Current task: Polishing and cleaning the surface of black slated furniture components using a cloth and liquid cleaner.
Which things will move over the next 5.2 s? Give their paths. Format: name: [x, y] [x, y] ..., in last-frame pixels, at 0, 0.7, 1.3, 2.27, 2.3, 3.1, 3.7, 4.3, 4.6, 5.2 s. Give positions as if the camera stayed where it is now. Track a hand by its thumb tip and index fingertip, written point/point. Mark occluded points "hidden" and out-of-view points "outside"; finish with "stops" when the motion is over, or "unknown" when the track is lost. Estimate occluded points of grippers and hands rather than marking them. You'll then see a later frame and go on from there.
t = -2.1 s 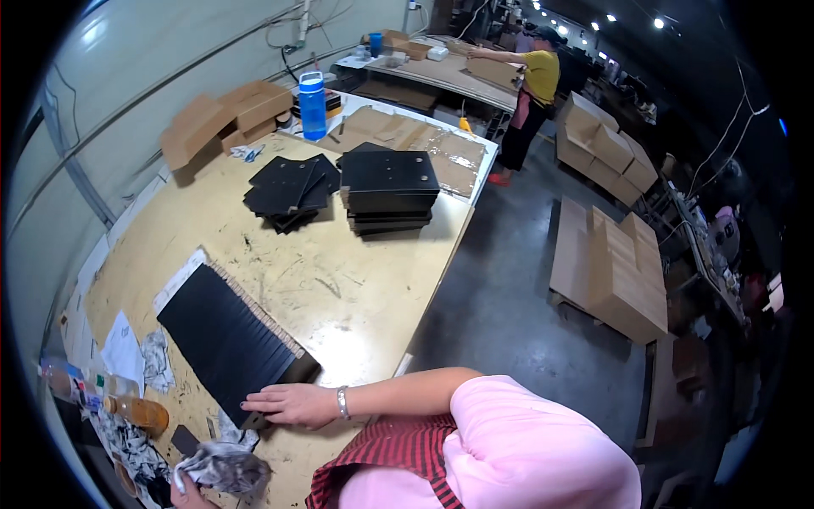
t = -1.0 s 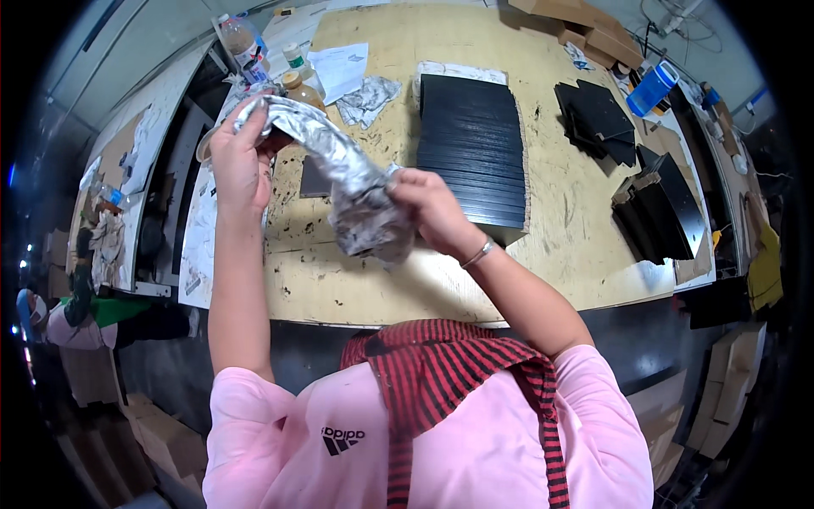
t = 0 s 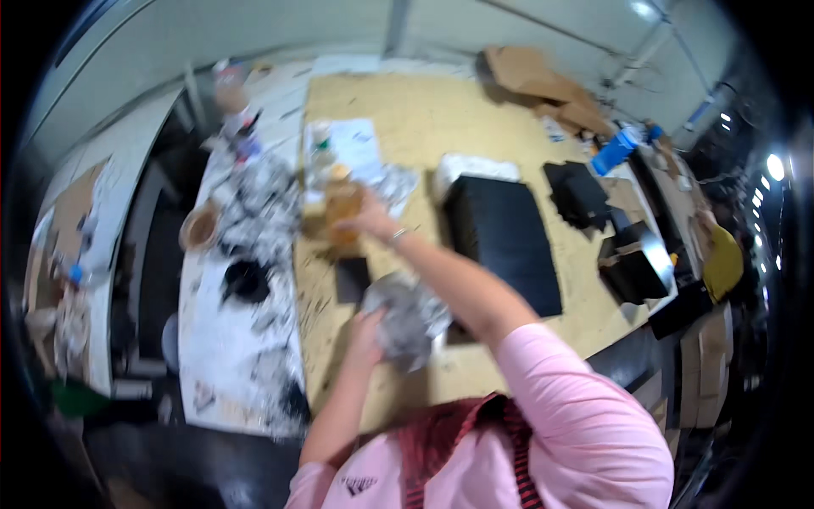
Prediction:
stained white wiping cloth: [407, 318] [355, 297] [387, 307] [381, 305] [381, 305] [367, 313] [492, 284] [448, 305] [477, 271] [463, 248]
plastic bottle of amber liquid: [342, 207] [368, 204] [400, 247] [420, 219] [420, 221] [368, 224] [383, 217] stops
left hand: [383, 306]/[386, 300] [309, 267]/[322, 258] [347, 279]/[341, 256] [339, 281]/[343, 264] [338, 281]/[343, 265] [315, 303]/[323, 285] [538, 292]/[541, 267] [447, 321]/[458, 300] [497, 293]/[508, 267] [480, 260]/[484, 236]
right hand: [333, 226]/[355, 184] [376, 245]/[379, 195] [418, 260]/[407, 219] [426, 227]/[407, 211] [426, 227]/[407, 212] [366, 244]/[380, 198] [517, 338]/[546, 290] [501, 326]/[527, 276] stops

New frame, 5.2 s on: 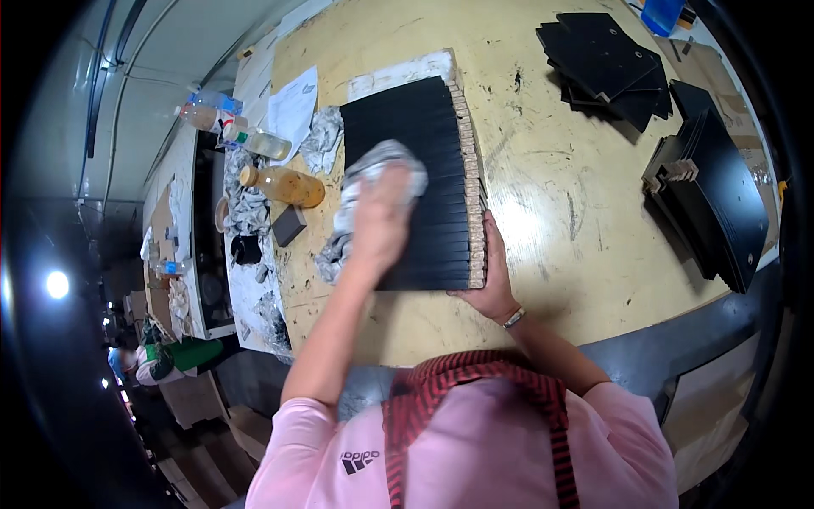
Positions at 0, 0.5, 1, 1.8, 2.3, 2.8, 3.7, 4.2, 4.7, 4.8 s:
stained white wiping cloth: [366, 193] [364, 166] [380, 123] [377, 95] [399, 89] [398, 90] [399, 84] [402, 79] [384, 84] [361, 100]
left hand: [404, 201]/[406, 169] [404, 183]/[417, 154] [439, 123]/[447, 95] [431, 92]/[432, 75] [440, 102]/[443, 83] [439, 102]/[442, 82] [414, 111]/[446, 98] [411, 104]/[444, 97] [378, 116]/[410, 109] [377, 117]/[409, 104]

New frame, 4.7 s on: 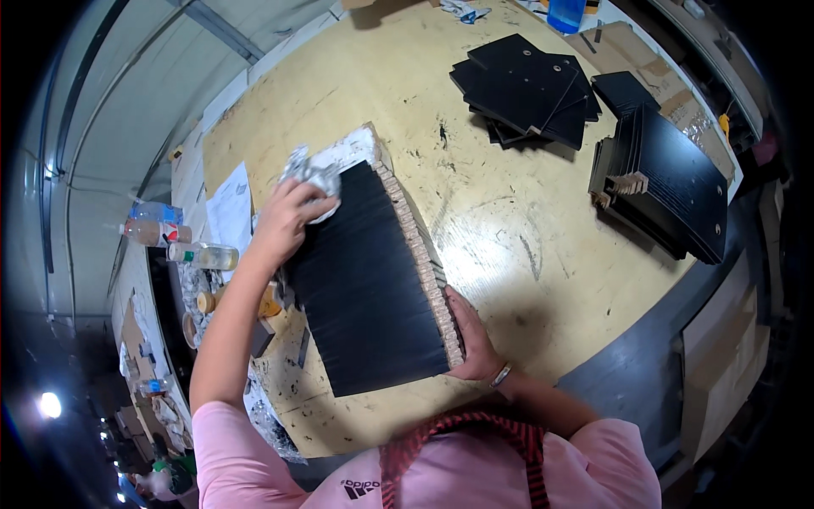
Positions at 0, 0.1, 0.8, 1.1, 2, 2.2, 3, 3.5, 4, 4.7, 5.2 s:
stained white wiping cloth: [308, 181] [290, 204] [283, 256] [286, 220] [277, 241] [290, 268] [285, 365] [283, 315] [227, 197] [287, 251] [287, 251]
left hand: [310, 216]/[340, 201] [310, 217]/[338, 195] [271, 251]/[280, 226] [329, 212]/[321, 184] [310, 221]/[305, 201] [284, 267]/[290, 260] [231, 385]/[243, 359] [214, 318]/[218, 303] [144, 199]/[143, 188] [250, 332]/[265, 311] [235, 392]/[247, 354]
right hand: [432, 370]/[450, 295] [431, 370]/[448, 295] [432, 364]/[455, 294] [434, 361]/[460, 292] [432, 349]/[457, 284] [434, 353]/[461, 282] [484, 369]/[490, 339] [467, 396]/[465, 382] [464, 394]/[464, 380] [446, 379]/[455, 374] [463, 385]/[469, 377]

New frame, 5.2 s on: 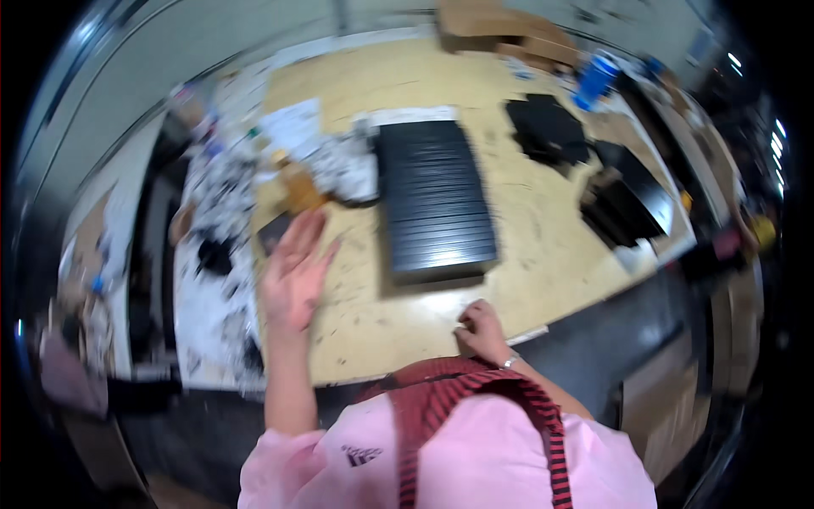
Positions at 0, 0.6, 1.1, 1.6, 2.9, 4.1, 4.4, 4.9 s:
bunch of dirty crumpled rags: [225, 191] [225, 191] [222, 197] [229, 190] [313, 306] [181, 349] [159, 331] [187, 329]
left hand: [274, 242]/[305, 211] [234, 266]/[194, 232] [223, 222]/[230, 177] [223, 196]/[233, 188] [303, 321]/[281, 288] [187, 365]/[167, 342] [170, 345]/[157, 330] [199, 345]/[191, 327]
right hand: [458, 331]/[464, 323] [460, 326]/[465, 323] [474, 318]/[479, 321] [476, 320]/[482, 322] [306, 312]/[290, 286] [223, 364]/[226, 328] [302, 362]/[297, 356] [336, 383]/[334, 361]

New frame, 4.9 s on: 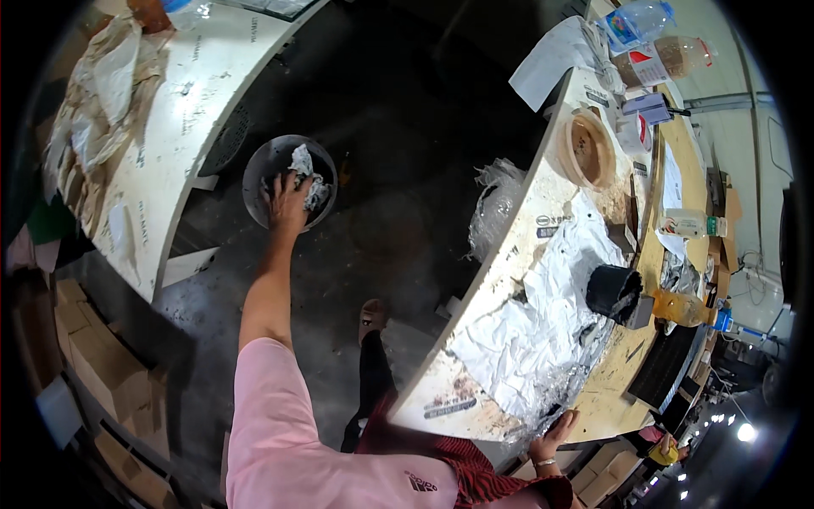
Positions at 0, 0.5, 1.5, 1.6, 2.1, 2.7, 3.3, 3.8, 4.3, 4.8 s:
stained white wiping cloth: [680, 275] [680, 275] [680, 275] [680, 275] [680, 275] [680, 275] [667, 275] [723, 314] [711, 353] [689, 362]
left hand: [303, 213]/[311, 179] [313, 231]/[311, 210] [336, 388]/[336, 386] [353, 426]/[352, 422] [426, 451]/[422, 447] [509, 461]/[510, 454] [649, 290]/[651, 267] [759, 307]/[758, 301] [738, 351]/[737, 346] [679, 354]/[690, 336]
right hand: [545, 425]/[565, 413] [547, 427]/[565, 415] [557, 416]/[565, 407] [563, 424]/[569, 418] [568, 431]/[573, 426] [592, 434]/[597, 430] [622, 419]/[624, 415] [624, 417]/[625, 414] [700, 367]/[697, 354] [720, 367]/[719, 364]

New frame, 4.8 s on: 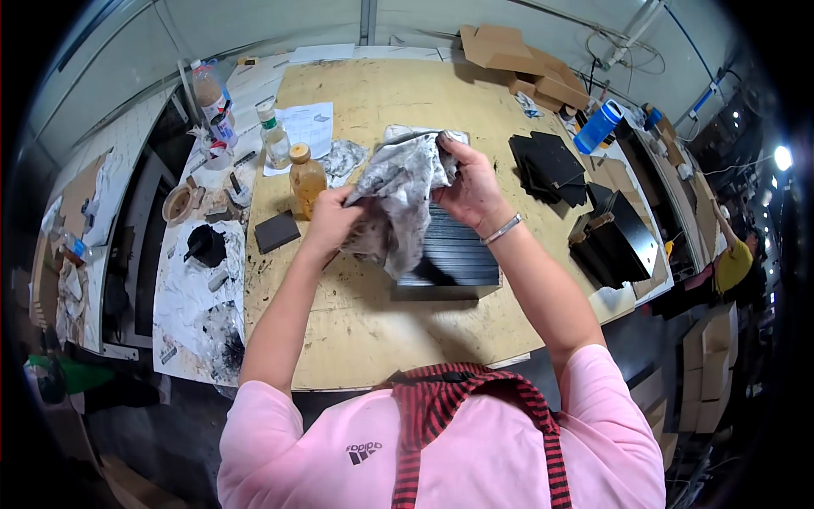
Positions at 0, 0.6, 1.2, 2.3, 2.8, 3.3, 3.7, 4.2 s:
stained white wiping cloth: [397, 197] [349, 233] [323, 256] [417, 244] [442, 240] [414, 239] [452, 243] [474, 236]
left hand: [361, 210]/[368, 181] [316, 213]/[326, 197] [299, 241]/[290, 215] [418, 270]/[442, 241] [474, 277]/[492, 250] [393, 277]/[415, 256] [453, 284]/[469, 268] [471, 273]/[492, 260]
right hand: [441, 137]/[420, 140] [359, 209]/[347, 184] [376, 218]/[372, 184] [462, 294]/[492, 231] [452, 301]/[478, 235] [456, 299]/[486, 236] [451, 298]/[481, 237] [454, 297]/[478, 240]

